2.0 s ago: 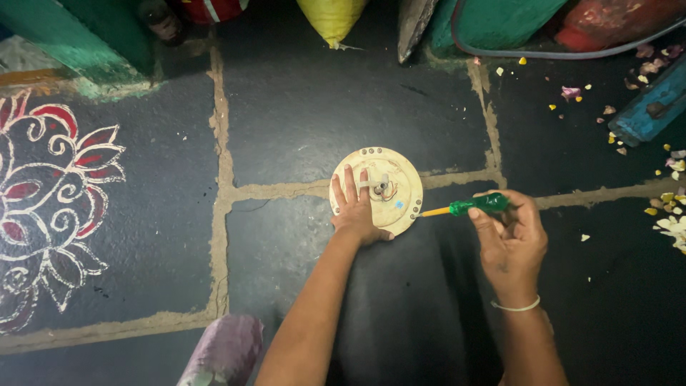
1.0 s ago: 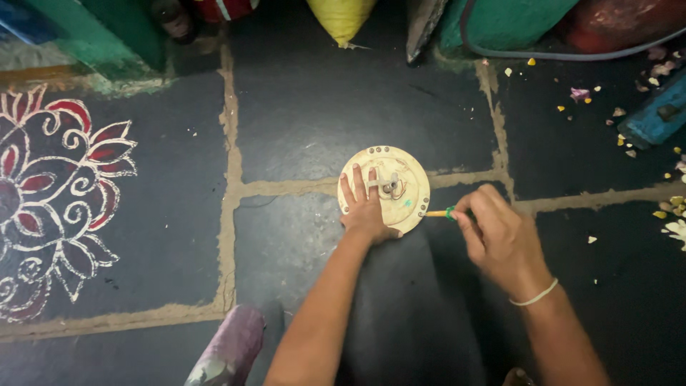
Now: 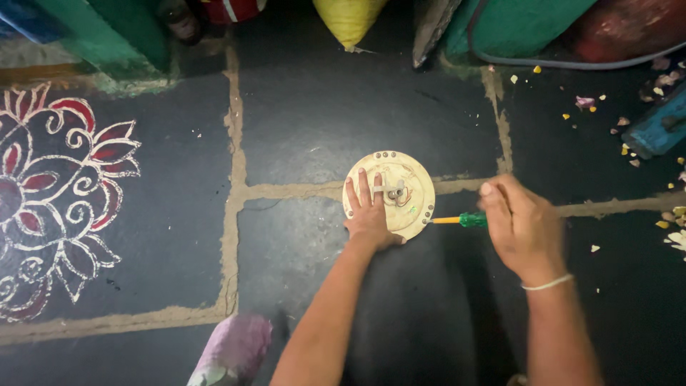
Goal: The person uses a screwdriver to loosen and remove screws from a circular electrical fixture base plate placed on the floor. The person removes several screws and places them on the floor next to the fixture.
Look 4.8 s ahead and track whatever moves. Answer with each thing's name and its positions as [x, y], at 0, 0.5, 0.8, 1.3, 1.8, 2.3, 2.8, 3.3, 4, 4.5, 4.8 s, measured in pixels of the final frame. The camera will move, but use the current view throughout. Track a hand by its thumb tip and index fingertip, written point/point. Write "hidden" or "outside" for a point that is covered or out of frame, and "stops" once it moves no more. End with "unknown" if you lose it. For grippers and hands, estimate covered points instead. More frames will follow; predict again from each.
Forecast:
green and yellow screwdriver: [467, 220] [475, 218] [470, 212] [474, 211] [484, 192] [488, 195] [484, 196] [478, 196] [475, 195] [474, 194] [468, 197]
small metal screw: hidden hidden hidden hidden hidden [406, 227] [417, 215] stops
small metal screw: hidden hidden hidden hidden hidden [417, 221] [424, 205] stops
small metal screw: [426, 221] [426, 221] [426, 221] [426, 221] [427, 197] [396, 157] [381, 152] stops
left hand: [405, 244]/[376, 174] [412, 242]/[374, 173] [411, 242]/[374, 171] [410, 241]/[372, 172] [408, 236]/[367, 185] [382, 227]/[339, 176] [397, 226]/[352, 173] stops
right hand: [477, 187]/[482, 201] [475, 204]/[500, 189] [475, 217]/[473, 200] [484, 203]/[482, 187] [498, 193]/[510, 171] [505, 190]/[526, 171] [492, 190]/[517, 182] [483, 189]/[508, 179] [476, 187]/[503, 179] [472, 186]/[499, 178] [483, 174]/[482, 183]

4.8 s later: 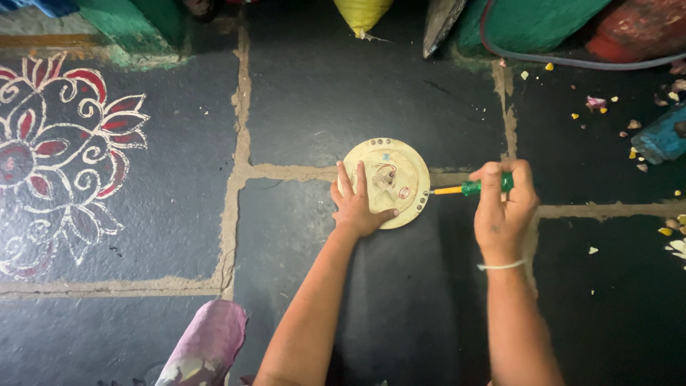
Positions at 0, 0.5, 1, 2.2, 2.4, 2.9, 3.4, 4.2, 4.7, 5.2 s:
green and yellow screwdriver: [471, 188] [450, 197] [472, 191] [471, 189] [485, 199] [477, 189] [473, 190] stops
small metal screw: [419, 207] [414, 218] [418, 210] [419, 204] [416, 198] [421, 193] stops
small metal screw: [426, 193] [423, 206] [425, 196] [423, 189] [419, 183] [422, 177] stops
small metal screw: [388, 140] [404, 146] [394, 140] [382, 142] [376, 140] stops
left hand: [399, 217]/[358, 161] [393, 223]/[369, 160] [396, 217]/[362, 158] [402, 198]/[395, 168] [400, 211]/[384, 160] [394, 222]/[385, 161] stops
right hand: [487, 165]/[486, 175] [477, 167]/[481, 191] [486, 180]/[499, 183] [481, 183]/[497, 175] [500, 192]/[517, 186] [487, 183]/[500, 176] [481, 184]/[492, 176] [479, 180]/[490, 173] stops

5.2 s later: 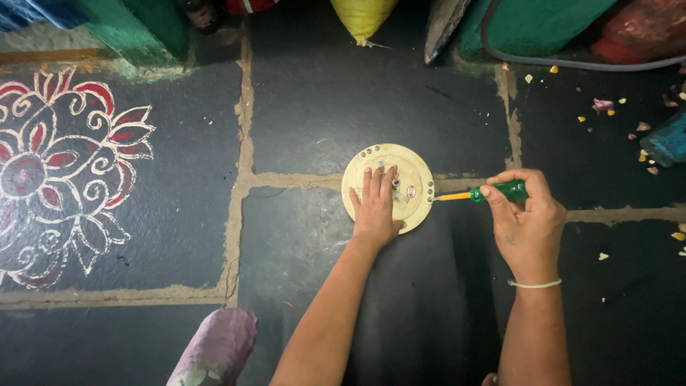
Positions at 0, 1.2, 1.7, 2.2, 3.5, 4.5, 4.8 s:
green and yellow screwdriver: [479, 194] [479, 192] [469, 192] [474, 190] [464, 187] [475, 189] [477, 189]
left hand: [403, 227]/[393, 167] [400, 226]/[394, 166] [396, 228]/[394, 167] [402, 226]/[392, 164] [401, 223]/[389, 163] [406, 213]/[388, 166] [406, 203]/[389, 169]
right hand: [485, 185]/[498, 178] [512, 158]/[508, 182] [482, 160]/[485, 183] [482, 182]/[492, 173] [474, 183]/[488, 172] [489, 192]/[492, 179] [500, 192]/[499, 180]

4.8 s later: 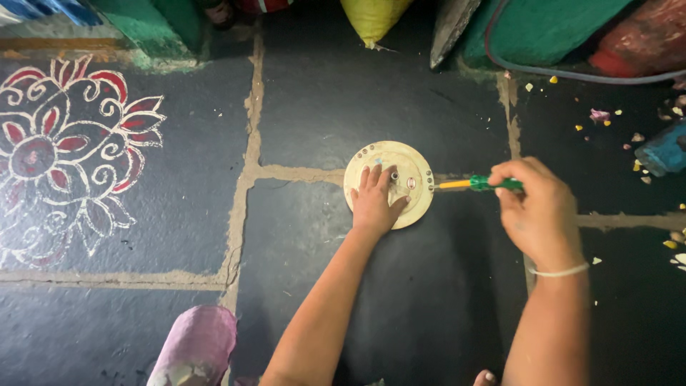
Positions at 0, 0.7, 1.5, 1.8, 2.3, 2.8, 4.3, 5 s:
round cream fixture base plate: [389, 186] [380, 194] [381, 193] [380, 192] [380, 192] [380, 192] [380, 192] [375, 197]
green and yellow screwdriver: [478, 183] [481, 210] [481, 205] stops
small metal screw: [431, 187] [431, 187] [420, 201] [418, 201] [417, 201] [420, 205] [446, 238] hidden
small metal screw: [430, 173] [430, 173] [430, 173] [430, 173] [430, 173] [430, 173] [430, 173] [435, 194]
left hand: [408, 201]/[393, 167] [373, 200]/[378, 185] [399, 223]/[372, 170] [399, 227]/[369, 170] [403, 224]/[371, 166] [403, 225]/[372, 167] [399, 228]/[372, 170] [382, 201]/[366, 185]
right hand: [500, 189]/[498, 176] [493, 240]/[496, 238] [411, 210]/[425, 214] [412, 205]/[425, 210] [414, 206]/[422, 205] [429, 203]/[427, 195] [448, 237]/[446, 231] [440, 245]/[438, 240]

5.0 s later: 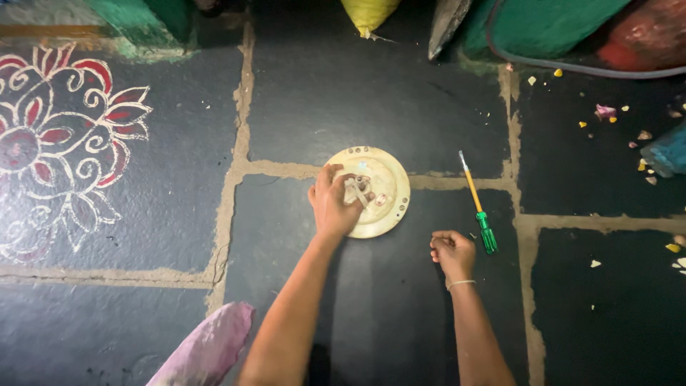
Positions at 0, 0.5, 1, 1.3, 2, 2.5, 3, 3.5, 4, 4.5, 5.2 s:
round cream fixture base plate: [363, 192] [303, 181] [322, 189] [346, 198] [340, 192] stops
small metal screw: [405, 199] [344, 186] [363, 203] [384, 215] [380, 210] [381, 212] [380, 208] [380, 205] [382, 207] [418, 214] hidden
small metal screw: [366, 149] [304, 139] [331, 147] [357, 157] [347, 149] stops
left hand: [371, 197]/[354, 179] [306, 187]/[287, 168] [324, 205]/[318, 176] [348, 213]/[343, 187] [349, 205]/[335, 185] stops
right hand: [435, 240]/[433, 234] [462, 233]/[465, 227] [453, 213]/[452, 210] [414, 209]/[414, 205] [386, 215]/[379, 211] [381, 212]/[384, 205] [387, 211]/[378, 205] [381, 207]/[383, 201] [390, 207]/[384, 205] [420, 217]/[421, 210] [393, 207]/[396, 211]

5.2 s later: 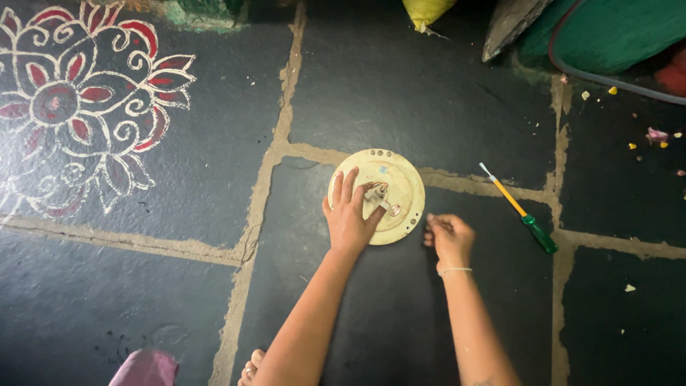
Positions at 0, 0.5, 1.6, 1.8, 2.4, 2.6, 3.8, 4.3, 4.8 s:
small metal screw: [389, 153] [407, 164] [416, 183] [417, 181] [417, 182] [417, 181] [438, 182] [438, 191] hidden
left hand: [383, 211]/[371, 187] [377, 212]/[373, 176] [387, 214]/[365, 173] stops
right hand: [428, 217]/[430, 222] [439, 207]/[444, 204] [421, 184]/[423, 179] [427, 183]/[418, 174] [423, 186]/[417, 176] [419, 186]/[420, 177] [440, 185]/[439, 181] [438, 195]/[440, 190] [410, 173]/[412, 170]

